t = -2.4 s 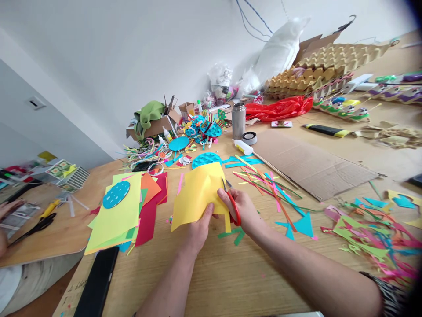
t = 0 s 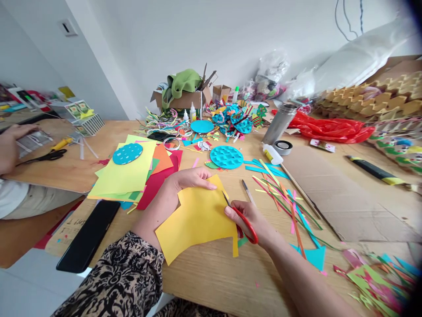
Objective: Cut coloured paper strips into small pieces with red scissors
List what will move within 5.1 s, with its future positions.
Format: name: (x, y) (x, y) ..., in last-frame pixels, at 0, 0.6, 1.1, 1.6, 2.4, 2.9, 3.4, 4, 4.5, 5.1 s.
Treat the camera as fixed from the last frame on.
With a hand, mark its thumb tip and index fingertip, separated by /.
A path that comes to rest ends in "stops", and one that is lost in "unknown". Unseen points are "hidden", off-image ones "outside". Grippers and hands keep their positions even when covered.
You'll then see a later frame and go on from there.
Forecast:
left hand: (217, 188)/(217, 190) (222, 191)/(222, 195) (221, 191)/(224, 195) (222, 192)/(224, 197) (223, 192)/(223, 196) (223, 192)/(222, 196) stops

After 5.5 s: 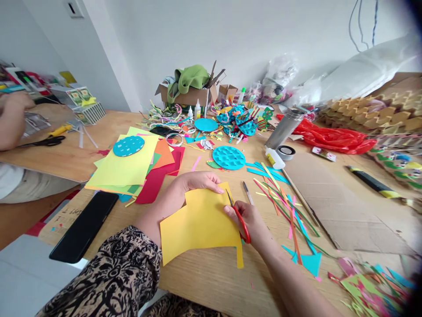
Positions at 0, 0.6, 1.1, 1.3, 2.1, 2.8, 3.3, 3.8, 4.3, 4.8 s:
red-handled scissors: (239, 217) (239, 218) (239, 218) (239, 218) (239, 218) (251, 208) (263, 204) (260, 207) (256, 206) (296, 202)
golden yellow paper sheet: (200, 221) (201, 221) (200, 222) (200, 223) (200, 227) (148, 184) (143, 183) (139, 182) stops
narrow yellow paper strip: hidden hidden hidden hidden (236, 251) (233, 201) stops
blue paper disc with white dots: (129, 145) (129, 145) (129, 145) (129, 145) (129, 145) (129, 145) (129, 145) (126, 143) (126, 137) (134, 156)
left hand: (225, 194)/(221, 197) (225, 193)/(225, 199) (227, 194)/(225, 200) (227, 195)/(225, 200) (225, 200)/(224, 201) (155, 151)/(156, 153) unknown
right hand: (221, 210)/(236, 219) (221, 209)/(237, 218) (221, 209)/(237, 218) (221, 210)/(236, 218) (221, 209)/(234, 218) (237, 193)/(244, 210) (256, 187)/(255, 207) (252, 190)/(255, 208) (248, 191)/(253, 208) (297, 184)/(282, 199)

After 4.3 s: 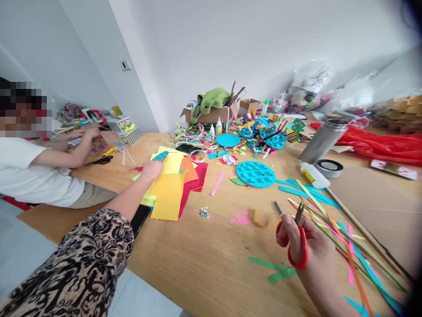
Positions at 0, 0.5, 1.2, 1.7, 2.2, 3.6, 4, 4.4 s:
red-handled scissors: (295, 235) (353, 237) (345, 233) (311, 232) (322, 227) (302, 289) outside outside
narrow yellow paper strip: (259, 221) (259, 221) (276, 199) (267, 233) (263, 228) (274, 269) (299, 268) (320, 261)
blue paper disc with white dots: (160, 157) (165, 173) stops
left hand: (161, 167)/(160, 166) (219, 194)/(217, 189) (278, 206)/(271, 205) (268, 244)/(257, 242) (256, 242)/(260, 239) (270, 240)/(271, 264) (299, 258)/(290, 253) (328, 271)/(313, 263)
right hand: (282, 216)/(291, 237) (351, 214)/(331, 231) (341, 212)/(320, 221) (288, 218)/(292, 220) (302, 213)/(307, 218) (286, 270)/(289, 272) (339, 294)/(360, 301) outside

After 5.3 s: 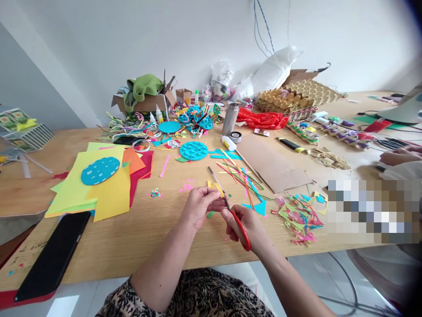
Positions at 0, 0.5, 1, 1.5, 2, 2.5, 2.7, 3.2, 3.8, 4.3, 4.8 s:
red-handled scissors: (237, 223) (238, 222) (237, 223) (237, 224) (237, 225) (248, 224) (246, 221) (247, 212) (284, 205) (266, 241) (260, 238)
narrow yellow paper strip: (218, 188) (220, 191) (220, 191) (221, 193) (221, 193) (222, 193) (224, 194) (228, 201) (246, 196) (233, 236) (235, 236)
left hand: (224, 194)/(221, 195) (225, 196)/(224, 198) (226, 197)/(224, 200) (226, 198)/(223, 200) (226, 198)/(223, 202) (228, 198)/(224, 202) (230, 199)/(227, 203) (230, 197)/(233, 203) (255, 201)/(253, 205) (250, 203)/(251, 208) (252, 210)/(253, 217)
right hand: (218, 212)/(230, 222) (221, 208)/(230, 222) (221, 208)/(231, 223) (220, 209)/(231, 223) (220, 210)/(231, 223) (232, 206)/(240, 221) (233, 210)/(240, 208) (240, 202)/(245, 201) (266, 195)/(269, 196) (251, 221)/(251, 237) (243, 221)/(249, 235)

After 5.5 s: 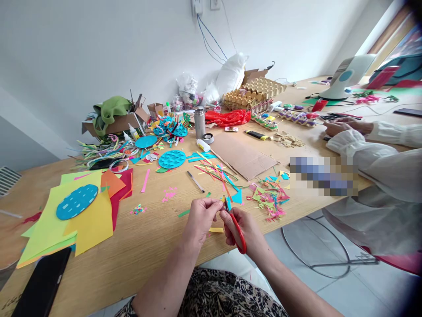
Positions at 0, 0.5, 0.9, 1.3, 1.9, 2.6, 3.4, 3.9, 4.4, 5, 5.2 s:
red-handled scissors: (234, 225) (246, 221) (231, 192) (174, 181) (172, 196) (176, 197) stops
narrow yellow paper strip: (215, 229) (219, 227) (169, 214) (145, 215) (145, 213) (152, 211) (153, 212) (151, 213) (151, 209) (155, 208) (155, 209)
left hand: (224, 202)/(227, 209) (232, 196)/(235, 203) (180, 185)/(183, 189) (164, 193)/(167, 197) (154, 186)/(156, 189) (161, 188)/(165, 192) stops
right hand: (218, 213)/(227, 224) (236, 201)/(239, 220) (217, 181)/(222, 201) (158, 186)/(167, 185) (155, 194)/(168, 203) (161, 201)/(174, 203) (162, 203)/(176, 203) (162, 201)/(177, 200) (161, 198)/(174, 202) stops

